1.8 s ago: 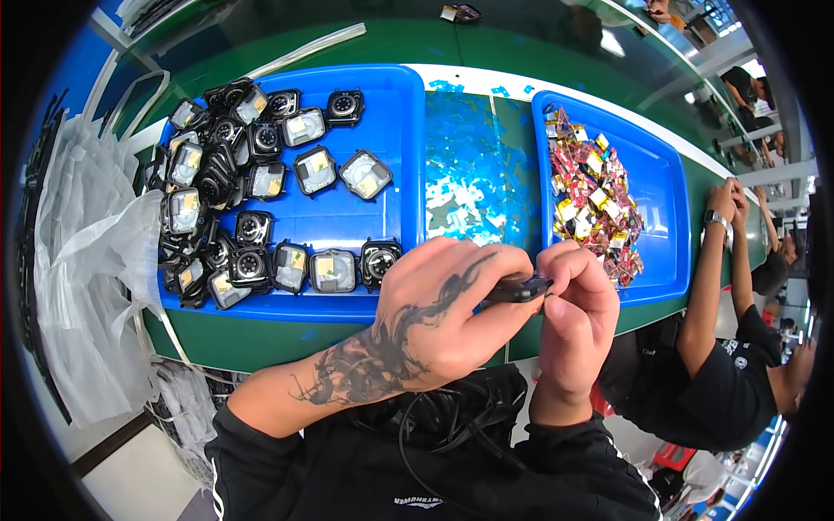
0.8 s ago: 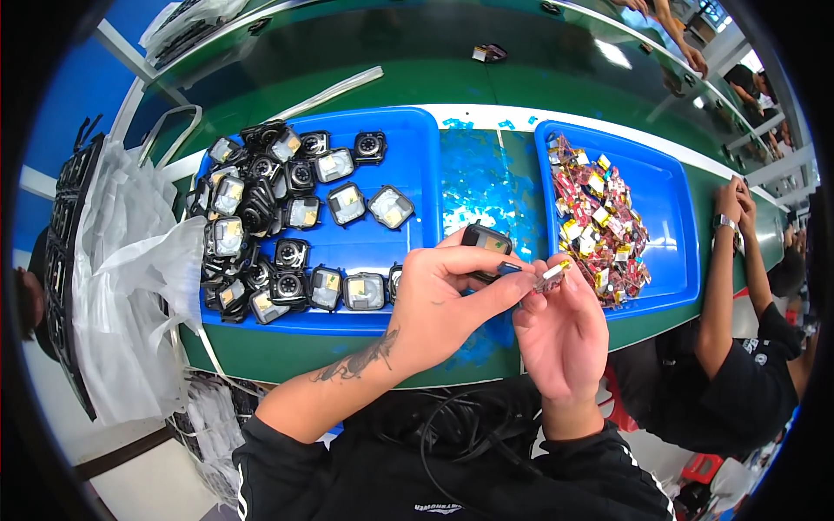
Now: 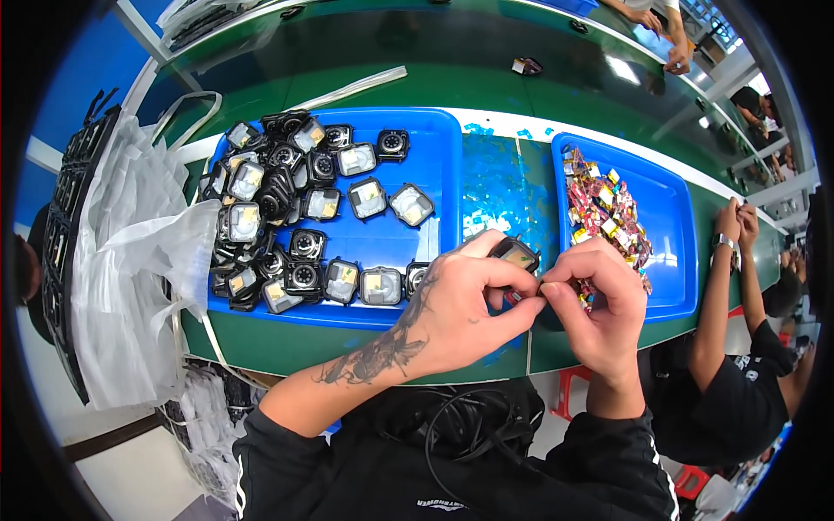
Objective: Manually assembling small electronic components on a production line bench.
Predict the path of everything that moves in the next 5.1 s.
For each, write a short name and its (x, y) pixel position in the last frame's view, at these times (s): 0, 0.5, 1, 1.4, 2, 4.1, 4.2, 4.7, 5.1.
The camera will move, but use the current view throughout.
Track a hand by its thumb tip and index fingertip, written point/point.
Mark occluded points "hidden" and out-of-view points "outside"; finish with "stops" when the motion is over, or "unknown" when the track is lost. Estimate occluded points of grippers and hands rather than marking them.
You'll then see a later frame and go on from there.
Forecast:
black smartwatch case: (515, 255) (495, 237) (496, 224) (529, 232) (553, 237) (557, 255) (554, 255) (564, 267) (498, 250)
red circuit board with battery: (537, 292) (533, 268) (570, 270) (536, 259) (543, 258) (553, 285) (550, 283) (556, 282) (487, 257)
left hand: (533, 307)/(527, 295) (522, 286)/(517, 276) (492, 230)/(501, 180) (511, 253)/(524, 207) (517, 270)/(533, 224) (516, 294)/(544, 253) (515, 292)/(544, 254) (527, 288)/(554, 248) (520, 268)/(526, 202)
right hand: (545, 285)/(553, 279) (551, 264)/(549, 241) (583, 284)/(595, 269) (530, 254)/(538, 240) (538, 256)/(544, 249) (545, 285)/(569, 262) (541, 282)/(567, 265) (540, 277)/(569, 259) (530, 258)/(547, 210)

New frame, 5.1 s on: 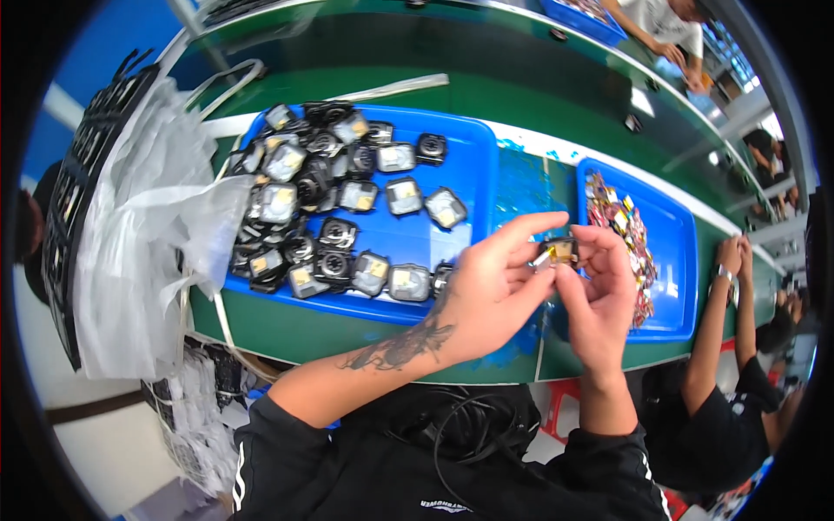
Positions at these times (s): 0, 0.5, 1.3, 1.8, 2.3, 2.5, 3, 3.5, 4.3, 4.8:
black smartwatch case: (559, 251) (548, 102) (624, 125) stops
black smartwatch case: (404, 197) (411, 209) (422, 229) (435, 179) (469, 196) (514, 232) (506, 230) (509, 238) (506, 231) (495, 218)
red circuit board with battery: (553, 255) (542, 100) (622, 121) stops
red circuit board with battery: hidden hidden hidden hidden (636, 233) (589, 256) (546, 271) (546, 277) (543, 273) (536, 252)
left hand: (550, 278)/(560, 218) (419, 211)/(412, 192) (424, 240)/(420, 206) (443, 161)/(442, 154) (486, 229)/(504, 196) (531, 286)/(562, 255) (524, 283)/(542, 260) (523, 276)/(533, 268) (531, 275)/(533, 264) (524, 266)/(524, 254)
right hand: (556, 270)/(575, 228) (537, 112)/(551, 94) (625, 210)/(625, 202) (615, 238)/(622, 230) (637, 229)/(635, 213) (593, 247)/(590, 227) (542, 250)/(537, 221) (540, 254)/(528, 226) (551, 254)/(562, 247) (551, 286)/(561, 280)

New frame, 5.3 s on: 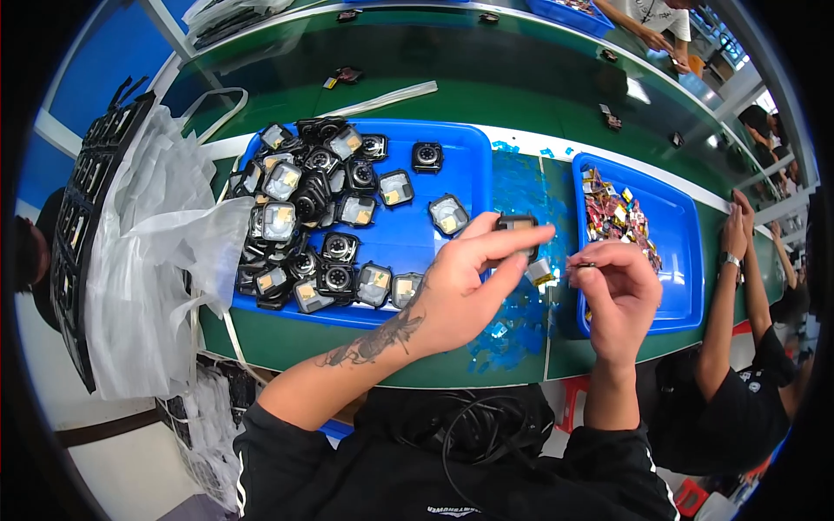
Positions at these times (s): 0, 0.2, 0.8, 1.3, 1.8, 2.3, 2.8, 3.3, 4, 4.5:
black smartwatch case: (516, 234) (528, 241) (544, 239) (549, 239) (554, 277) (540, 274) (562, 258) (556, 168) (595, 112) (595, 112)
black smartwatch case: (395, 189) (395, 189) (395, 189) (395, 189) (395, 189) (395, 189) (395, 189) (409, 189) (433, 190) (460, 215)
red circuit board with battery: (558, 271) (533, 264) (538, 262) (551, 273) (568, 305) (557, 292) (558, 276) (547, 178) (591, 112) (591, 112)
left hand: (524, 269)/(549, 241) (514, 257)/(524, 194) (518, 271)/(532, 216) (516, 263)/(534, 223) (521, 297)/(544, 287) (516, 301)/(526, 292) (525, 292)/(556, 256) (453, 197)/(460, 151) (440, 191)/(436, 171) (469, 212)/(465, 187)
right hand: (577, 274)/(584, 258) (540, 266)/(541, 249) (533, 260)/(543, 256) (557, 288)/(562, 256) (560, 296)/(565, 289) (550, 300)/(563, 267) (547, 284)/(575, 272) (564, 180)/(568, 137) (601, 127)/(601, 124) (615, 209)/(617, 191)

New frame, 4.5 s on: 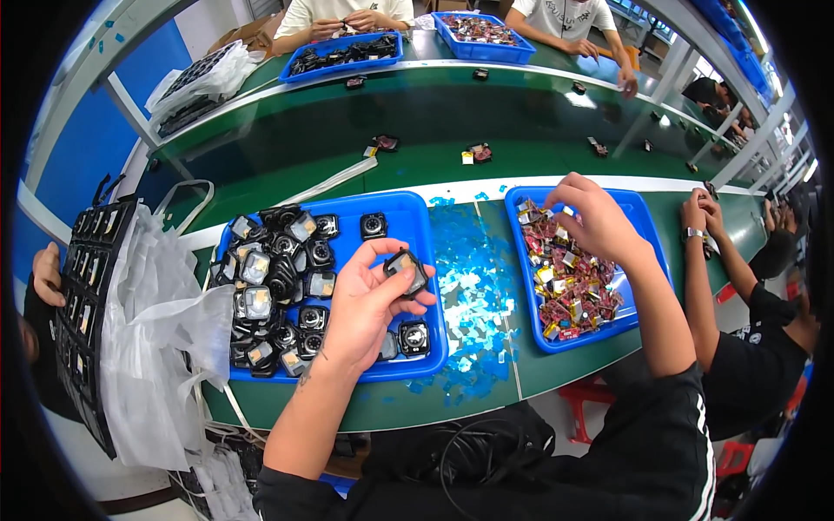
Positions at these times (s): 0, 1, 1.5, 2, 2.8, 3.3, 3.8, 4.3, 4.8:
black smartwatch case: (405, 274) (452, 289) (415, 277) (439, 287) (450, 284) (457, 286) (461, 290) (471, 294) (456, 288)
red circuit board with battery: hidden (498, 307) (507, 265) (557, 235) (495, 310) (464, 322) (468, 324) (473, 328) (469, 314)
left hand: (412, 269)/(407, 247) (484, 331)/(485, 308) (456, 293)/(453, 292) (467, 310)/(469, 305) (459, 301)/(465, 254) (464, 312)/(467, 260) (469, 318)/(474, 267) (468, 321)/(477, 275) (459, 314)/(480, 297)
right hand: (557, 230)/(554, 213) (500, 300)/(502, 295) (497, 336)/(491, 324) (575, 242)/(573, 229) (509, 303)/(520, 288) (479, 296)/(478, 285) (482, 300)/(483, 293) (488, 303)/(508, 302) (497, 321)/(501, 307)

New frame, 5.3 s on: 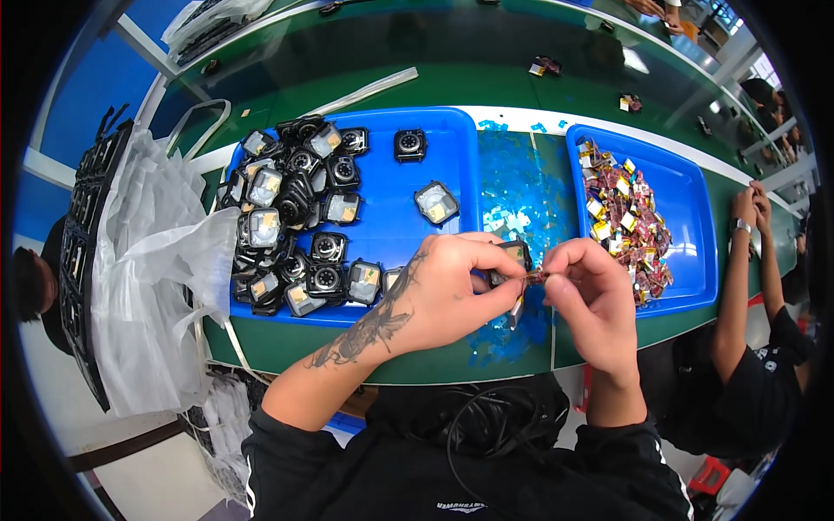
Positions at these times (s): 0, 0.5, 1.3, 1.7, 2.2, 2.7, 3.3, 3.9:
black smartwatch case: (511, 258) (533, 243) (507, 253) (515, 70) (579, 85) stops
black smartwatch case: (437, 202) (437, 202) (437, 202) (443, 206) (451, 211) (474, 212) (502, 238) (490, 219)
red circuit board with battery: (532, 280) (532, 266) (505, 269) (504, 76) (576, 83) stops
red circuit board with battery: hidden hidden hidden hidden hidden (635, 162) (548, 257) (534, 269)
left hand: (510, 290)/(518, 276) (517, 281)/(548, 243) (523, 277)/(534, 208) (430, 209)/(452, 170) (461, 213)/(457, 203) (484, 227)/(492, 179) (512, 260)/(533, 234) (519, 267)/(524, 236)
right hand: (540, 287)/(547, 279) (538, 269)/(567, 255) (534, 263)/(559, 218) (514, 82)/(523, 67) (604, 109)/(603, 106) (639, 167)/(645, 167) (546, 225)/(536, 224) (550, 266)/(544, 232)

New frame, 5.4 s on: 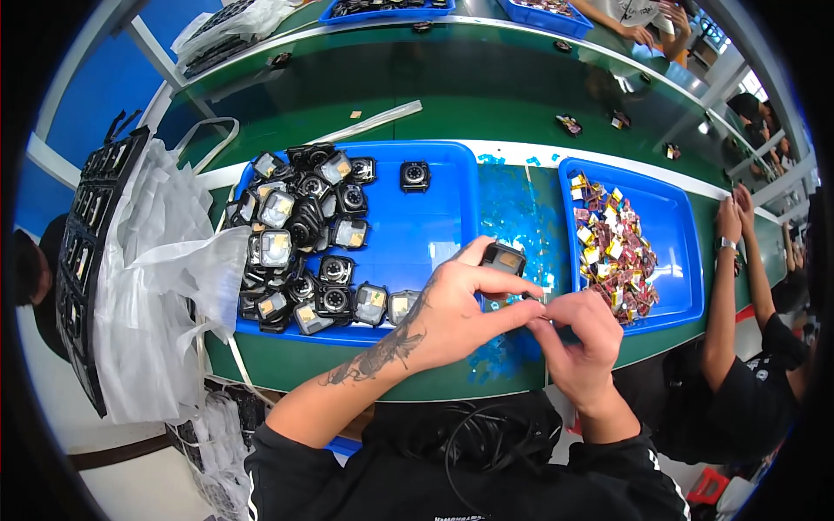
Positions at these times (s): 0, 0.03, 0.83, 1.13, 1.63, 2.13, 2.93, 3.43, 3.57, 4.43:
black smartwatch case: (503, 260) (501, 258) (519, 273) (521, 274) (491, 249) (510, 245) (520, 248) (522, 256) (523, 251) (524, 275)
red circuit board with battery: (542, 313) (541, 310) (546, 299) (540, 295) (528, 281) (524, 288) (517, 278) (522, 294) (531, 290) (540, 285)
left hand: (533, 316)/(534, 290) (531, 315)/(534, 290) (523, 305)/(523, 291) (522, 305)/(526, 291) (518, 288)/(516, 275) (507, 274)/(507, 210) (507, 282)/(514, 228) (511, 278)/(521, 233) (514, 272)/(514, 216) (517, 307)/(525, 294)
right hand: (535, 320)/(547, 312) (532, 319)/(545, 311) (553, 289)/(555, 288) (546, 289)/(546, 295) (543, 278)/(543, 263) (524, 277)/(518, 251) (520, 264)/(523, 257) (521, 265)/(558, 266) (534, 265)/(556, 254) (537, 294)/(550, 273)

